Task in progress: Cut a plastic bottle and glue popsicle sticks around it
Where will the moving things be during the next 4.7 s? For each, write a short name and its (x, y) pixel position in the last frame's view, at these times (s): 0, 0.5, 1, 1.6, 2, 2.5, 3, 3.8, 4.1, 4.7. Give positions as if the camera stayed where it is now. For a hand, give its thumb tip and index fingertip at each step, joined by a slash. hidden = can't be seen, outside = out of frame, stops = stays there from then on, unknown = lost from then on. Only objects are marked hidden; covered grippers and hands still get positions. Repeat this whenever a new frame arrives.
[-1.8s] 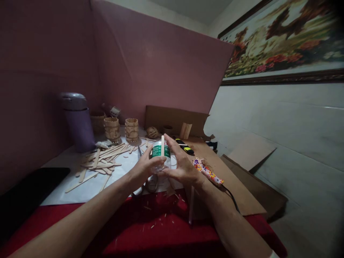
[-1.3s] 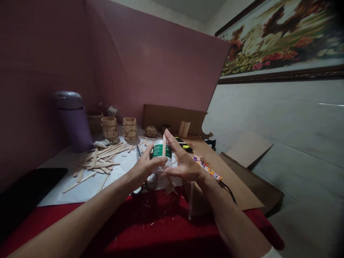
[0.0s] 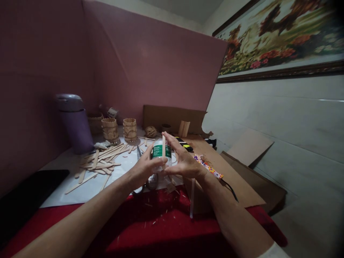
cut clear plastic bottle with green label and attached stick: (162, 155) (162, 155) (155, 149) (153, 151) (153, 152) (153, 152) (151, 152) (153, 149) (145, 141) (132, 145)
gold-handled scissors: (144, 174) (144, 174) (144, 174) (144, 174) (144, 174) (144, 174) (144, 174) (144, 174) (144, 174) (151, 168)
left hand: (169, 158)/(166, 142) (169, 159)/(166, 143) (162, 149)/(159, 139) (159, 144)/(155, 139) (160, 145)/(155, 141) (159, 146)/(154, 141) (156, 143)/(156, 141) (156, 142)/(158, 141) (150, 138)/(145, 132) (138, 148)/(128, 132)
right hand: (160, 175)/(161, 132) (160, 175)/(161, 132) (165, 148)/(166, 130) (152, 161)/(156, 137) (152, 159)/(156, 137) (154, 159)/(155, 138) (156, 154)/(155, 139) (153, 161)/(154, 141) (155, 162)/(153, 143) (148, 176)/(148, 182)

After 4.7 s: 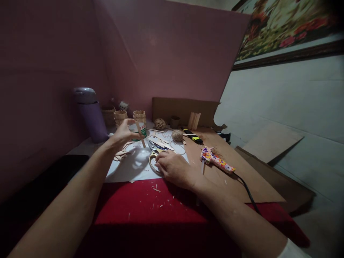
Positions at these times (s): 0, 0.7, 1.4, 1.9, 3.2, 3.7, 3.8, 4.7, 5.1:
cut clear plastic bottle with green label and attached stick: (140, 135) (143, 141) (144, 139) (146, 141) (146, 142) (146, 142) (145, 142) (147, 135) (148, 137)
gold-handled scissors: (159, 156) (168, 153) (166, 156) stops
left hand: (146, 137)/(137, 122) (151, 144)/(144, 126) (151, 142)/(146, 128) (151, 144)/(148, 130) (151, 144)/(150, 132) (151, 145)/(150, 132) (151, 145)/(150, 133) (153, 130)/(154, 131) (153, 127)/(153, 131)
right hand: (156, 164)/(156, 169) (161, 161)/(163, 165) (161, 161)/(163, 166) (156, 135)/(152, 135) (147, 133)/(143, 135) (147, 133)/(143, 135) (147, 133)/(143, 135) (148, 137)/(146, 134) (150, 138)/(146, 137)

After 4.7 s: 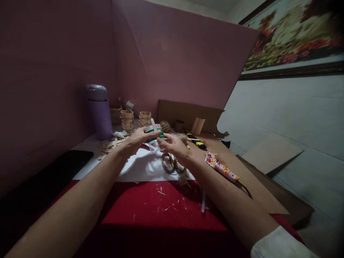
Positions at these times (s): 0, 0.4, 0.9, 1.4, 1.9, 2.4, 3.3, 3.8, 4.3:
left hand: (162, 132)/(160, 132) (161, 129)/(160, 133) (158, 125)/(159, 129) (165, 128)/(162, 125) (167, 130)/(163, 126) (168, 130)/(162, 126) (168, 132)/(163, 127) (166, 131)/(156, 122) (160, 123)/(156, 123)
right hand: (155, 138)/(153, 135) (158, 139)/(153, 138) (155, 142)/(158, 128) (155, 143)/(160, 126) (157, 142)/(160, 125) (157, 142)/(160, 126) (157, 142)/(158, 128) (154, 144)/(163, 123) (154, 142)/(163, 126)

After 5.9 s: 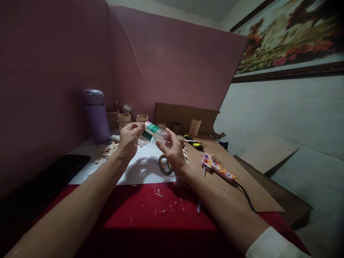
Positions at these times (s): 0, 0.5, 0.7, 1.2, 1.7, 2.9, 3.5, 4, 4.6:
cut clear plastic bottle with green label and attached stick: (155, 133) (151, 132) (149, 142) (150, 144) (149, 143) (151, 145) (150, 144) (151, 140) (152, 146)
left hand: (148, 124)/(143, 126) (149, 125)/(144, 125) (154, 135)/(151, 134) (158, 132)/(153, 133) (155, 142)/(150, 131) (156, 147)/(151, 135) (156, 145)/(149, 136) (158, 138)/(149, 132) (157, 148)/(150, 135)
right hand: (156, 140)/(163, 128) (170, 132)/(167, 129) (171, 131)/(168, 130) (169, 133)/(165, 134) (169, 134)/(164, 137) (166, 135)/(163, 138) (164, 137)/(161, 140) (157, 147)/(156, 150) (157, 148)/(156, 151)

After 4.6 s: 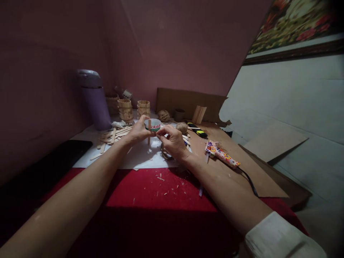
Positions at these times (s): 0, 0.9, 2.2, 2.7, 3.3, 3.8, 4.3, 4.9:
cut clear plastic bottle with green label and attached stick: (153, 132) (152, 125) (161, 131) (165, 123) (157, 120) (162, 124) (163, 127) (162, 129)
left hand: (159, 135)/(151, 121) (158, 118)/(155, 121) (165, 121)/(168, 126) (167, 122)/(163, 113) (154, 114)/(152, 111) (156, 118)/(158, 107) (157, 120)/(160, 112) (157, 122)/(160, 115)
right hand: (158, 134)/(157, 137) (157, 134)/(156, 127) (171, 113)/(172, 120) (176, 114)/(177, 119) (170, 114)/(170, 122) (175, 124)/(172, 137) (175, 126)/(170, 136) (174, 128)/(170, 138)

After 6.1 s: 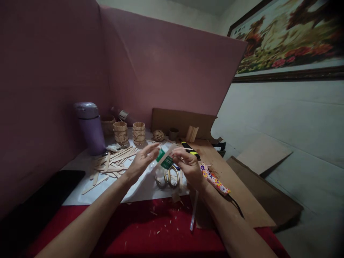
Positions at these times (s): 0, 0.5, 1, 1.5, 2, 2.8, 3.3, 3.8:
cut clear plastic bottle with green label and attached stick: (162, 160) (149, 152) (147, 152) (141, 150) (135, 149) (139, 151) (141, 151) (144, 150)
wooden popsicle stick: hidden hidden hidden hidden hidden (160, 147) (161, 182) hidden
left hand: (159, 152)/(162, 147) (154, 145)/(151, 142) (152, 144)/(148, 144) (148, 144)/(138, 142) (144, 142)/(130, 139) (147, 143)/(139, 143) (146, 142)/(144, 142) (146, 139)/(147, 143)
right hand: (172, 156)/(170, 158) (183, 152)/(181, 155) (179, 159)/(177, 161) (182, 159)/(179, 161) (159, 155)/(159, 155) (160, 143)/(161, 144) (160, 177)/(159, 177) (201, 171)/(200, 169)

